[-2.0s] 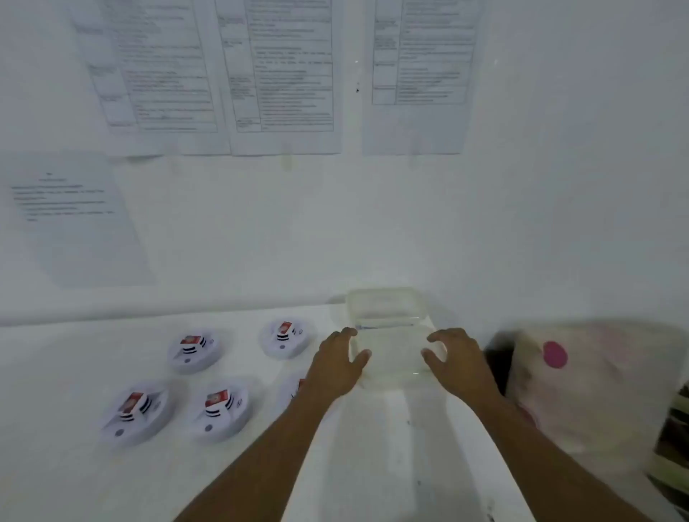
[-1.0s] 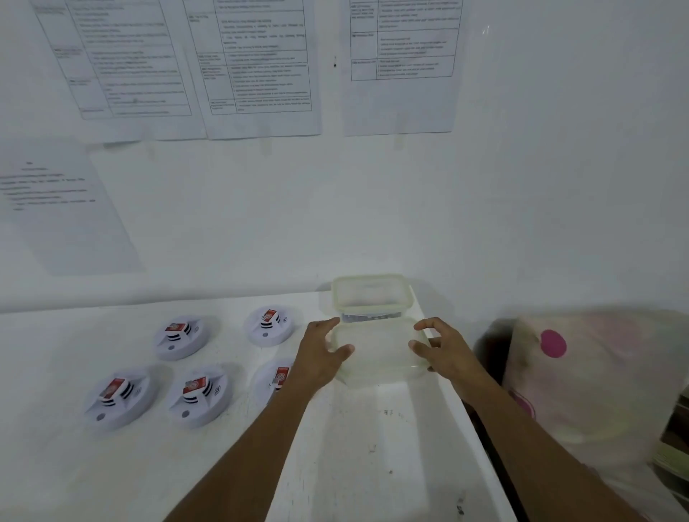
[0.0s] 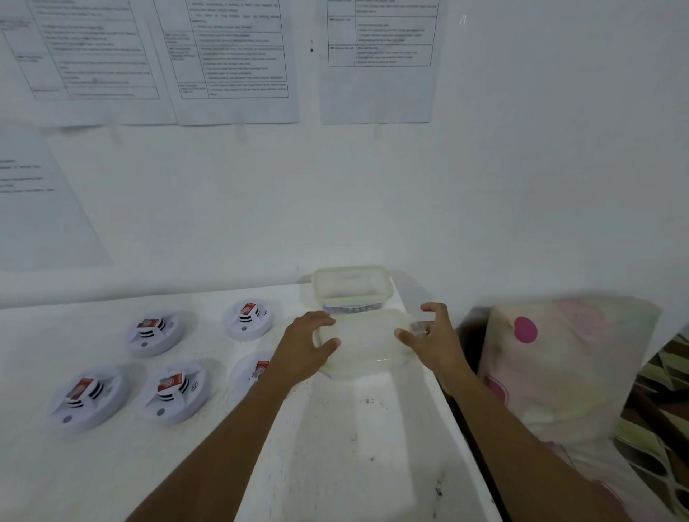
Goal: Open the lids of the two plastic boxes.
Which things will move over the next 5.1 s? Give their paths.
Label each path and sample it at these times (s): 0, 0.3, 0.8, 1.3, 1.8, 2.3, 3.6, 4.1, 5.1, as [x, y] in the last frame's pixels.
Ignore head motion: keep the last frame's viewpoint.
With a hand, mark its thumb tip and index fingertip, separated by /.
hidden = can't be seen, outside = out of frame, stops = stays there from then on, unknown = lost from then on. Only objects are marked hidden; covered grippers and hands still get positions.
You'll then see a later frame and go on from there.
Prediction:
clear plastic box: [366, 352] [369, 364] [367, 370] [367, 369] [364, 359] [367, 352] [331, 321] [370, 347] [363, 348]
clear lid with green rim: [366, 339] [370, 350] [366, 357] [366, 357] [364, 346] [366, 339] [452, 317] [369, 372] [367, 362]
left hand: [338, 340]/[334, 323] [355, 352]/[339, 338] [353, 343]/[332, 321] [354, 342]/[328, 316] [357, 356]/[321, 332] [337, 336]/[310, 311] [279, 317]/[283, 302] [327, 341]/[323, 324] [316, 304]/[308, 299]
right hand: [395, 331]/[419, 310] [388, 346]/[406, 333] [379, 349]/[405, 331] [381, 348]/[405, 329] [381, 331]/[404, 311] [407, 331]/[422, 315] [502, 322]/[508, 298] [416, 354]/[415, 344] [409, 310]/[406, 312]

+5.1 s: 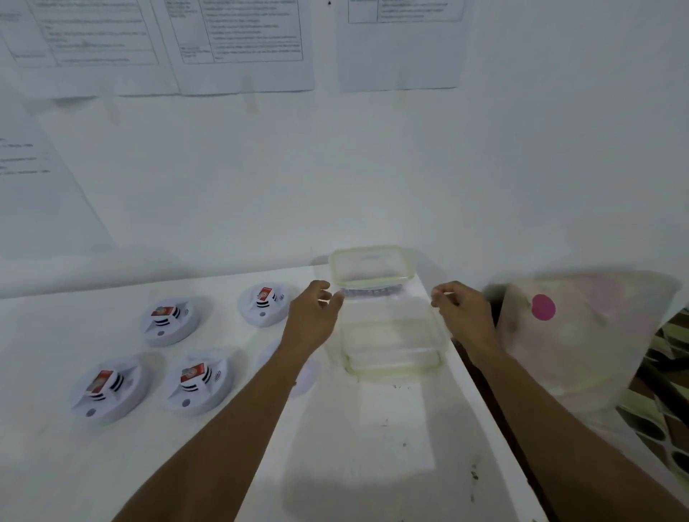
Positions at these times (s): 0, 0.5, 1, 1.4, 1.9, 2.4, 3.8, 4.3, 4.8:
clear lid with green rim: [370, 265] [371, 265] [371, 265] [370, 263] [366, 264] [369, 263] [367, 259] [374, 244] [434, 236]
left hand: [339, 290]/[329, 283] [338, 268]/[332, 259] [339, 265]/[336, 250] [345, 267]/[334, 257] [355, 274]/[332, 261] [351, 249]/[339, 258] [322, 263]/[314, 248] [324, 246]/[328, 236] [338, 289]/[329, 276]
right hand: [436, 293]/[432, 296] [402, 257]/[404, 253] [399, 257]/[411, 250] [391, 268]/[411, 260] [388, 270]/[390, 271] [387, 259]/[410, 244] [407, 250]/[418, 238] [416, 244]/[422, 234] [477, 235]/[483, 216]

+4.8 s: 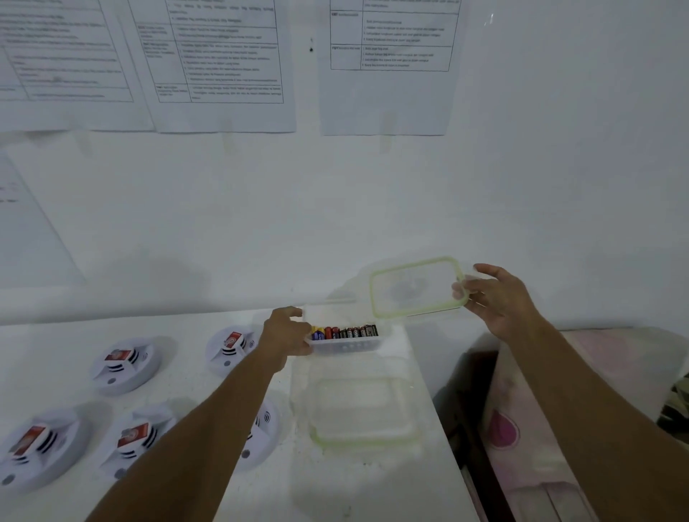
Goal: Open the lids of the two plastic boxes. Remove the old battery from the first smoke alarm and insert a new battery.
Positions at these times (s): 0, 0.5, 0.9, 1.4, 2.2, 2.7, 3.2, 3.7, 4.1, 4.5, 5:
clear plastic box of batteries: [342, 327] [319, 293] [347, 323] stops
clear lid with green rim: [418, 287] [375, 317] [352, 337] [349, 333] stops
round white smoke alarm: [254, 430] [254, 430] [254, 430] [254, 430] [254, 430] [254, 430] [239, 425] [194, 405] [165, 407] [148, 393] [158, 390]
white smoke alarm back plate: hidden hidden hidden hidden hidden hidden hidden [245, 382] [241, 374] [265, 413] [276, 413]
black AA battery: hidden hidden hidden hidden hidden hidden hidden hidden [179, 412] [162, 395] [177, 393]
red AA battery: hidden hidden hidden hidden hidden hidden hidden hidden [194, 416] [177, 401] [192, 399]
blue and yellow AA battery: [314, 334] [287, 304] [314, 329] [319, 331] [316, 323] stops
blue and yellow AA battery: [321, 334] [295, 303] [320, 329] [325, 331] [322, 323] stops
left hand: [313, 339]/[306, 322] [283, 302]/[277, 287] [310, 322]/[303, 313] [314, 320]/[318, 321] [317, 369]/[315, 354] [319, 370]/[311, 350] [275, 432]/[265, 389] [185, 370]/[222, 354] [163, 364]/[190, 358] [125, 360]/[164, 346] [146, 360]/[184, 338]
right hand: [465, 288]/[472, 268] [413, 312]/[421, 293] [399, 322]/[396, 313] [398, 319]/[392, 313] [405, 369]/[403, 359] [406, 362]/[400, 350] [332, 380]/[320, 365] [208, 400]/[227, 367] [220, 396]/[215, 387] [257, 404]/[245, 399] [225, 404]/[230, 374]

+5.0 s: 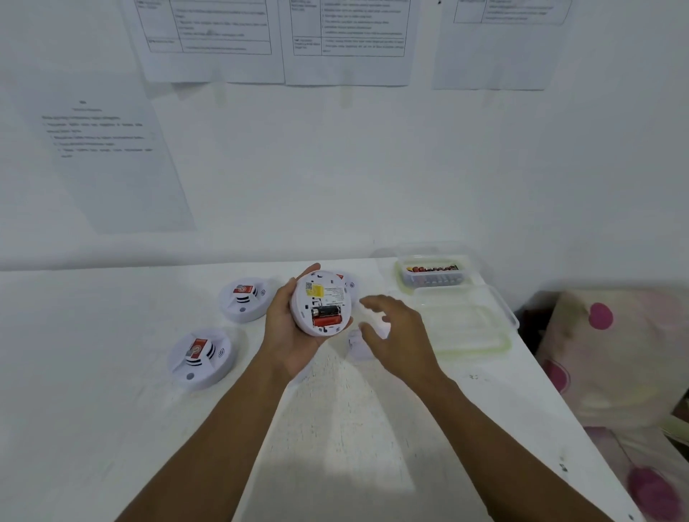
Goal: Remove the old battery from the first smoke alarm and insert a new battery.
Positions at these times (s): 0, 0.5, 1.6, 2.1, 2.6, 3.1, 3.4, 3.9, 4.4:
round white smoke alarm: [321, 303] [346, 295] [377, 293] [383, 277] [389, 278] [386, 285] [383, 285] [383, 262] [376, 262]
black AA battery: [326, 311] [355, 302] [429, 324] stops
red AA battery: [327, 321] [359, 312] [381, 310] [387, 294] [395, 292] [452, 321] [437, 324] stops
left hand: [304, 281]/[325, 268] [327, 278]/[345, 262] [356, 273]/[372, 264] [358, 257]/[373, 247] [365, 259]/[378, 249] [360, 265]/[374, 258] [356, 265]/[374, 257] [356, 244]/[374, 237] [353, 245]/[369, 240]
right hand: [360, 323]/[360, 301] [345, 310]/[353, 289] [438, 311]/[429, 314] [405, 291]/[398, 289] [405, 280]/[409, 285] [447, 310]/[450, 308] [436, 315]/[436, 317] [415, 259]/[411, 259] [411, 264]/[412, 261]

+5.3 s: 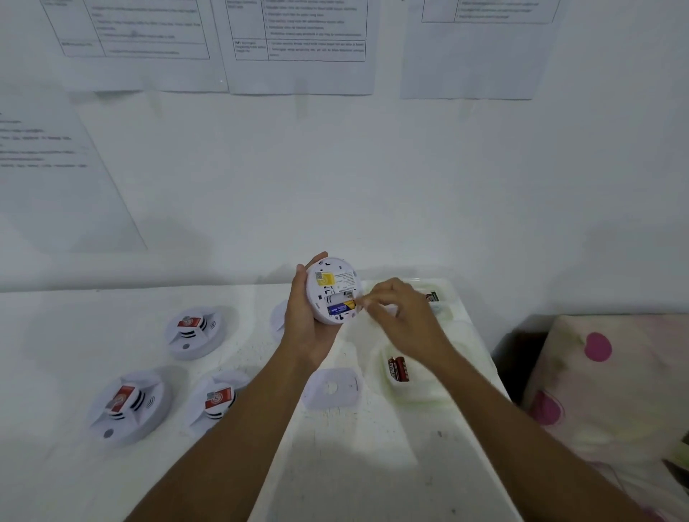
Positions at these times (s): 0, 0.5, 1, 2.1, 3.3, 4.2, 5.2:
round white smoke alarm: [334, 291] [335, 290] [333, 291] [264, 338] [294, 346] [294, 341] [313, 341]
white smoke alarm back plate: [332, 389] [332, 389] [332, 389] [319, 389] [306, 345] [306, 340] hidden
blue and yellow AA battery: [341, 307] [342, 304] [340, 307] [260, 366] hidden hidden hidden
blue and yellow AA battery: [381, 300] [381, 300] [387, 279] [273, 345] hidden hidden hidden
left hand: [304, 270]/[327, 260] [313, 267]/[334, 259] [306, 270]/[330, 262] [233, 311]/[264, 299] [270, 317]/[305, 310] [252, 301]/[299, 292] [303, 346]/[298, 315]
right hand: [365, 301]/[357, 303] [378, 302]/[376, 298] [392, 271]/[390, 268] [309, 389]/[310, 367] [294, 340]/[300, 321] [285, 332]/[317, 298] [312, 362]/[328, 317]

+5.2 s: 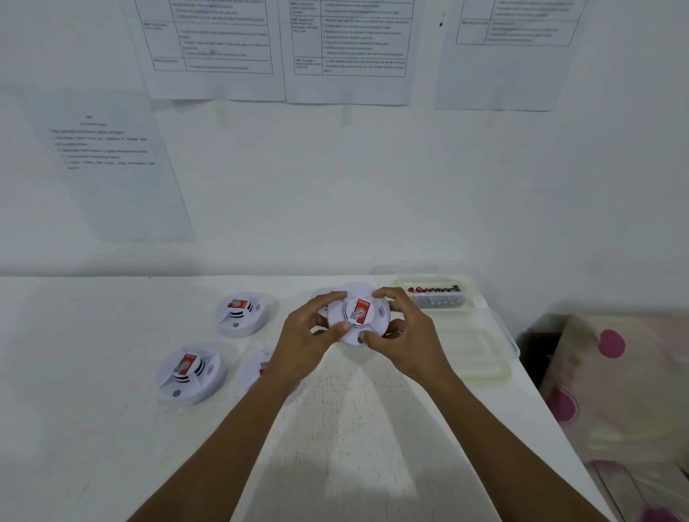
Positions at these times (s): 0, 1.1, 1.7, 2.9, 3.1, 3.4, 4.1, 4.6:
round white smoke alarm: [358, 315] [358, 320] [357, 333] [356, 335] [355, 335] [356, 337] stops
left hand: [350, 320]/[345, 293] [350, 325]/[345, 300] [347, 334]/[345, 310] [345, 336]/[344, 310] [344, 335]/[343, 311] [345, 338]/[344, 313] [349, 341]/[348, 316] [349, 343]/[349, 317]
right hand: [358, 333]/[372, 295] [356, 338]/[372, 300] [372, 337]/[371, 312] [369, 340]/[369, 314] [368, 340]/[368, 315] [370, 343]/[370, 317] [370, 348]/[371, 320] [370, 350]/[371, 319]

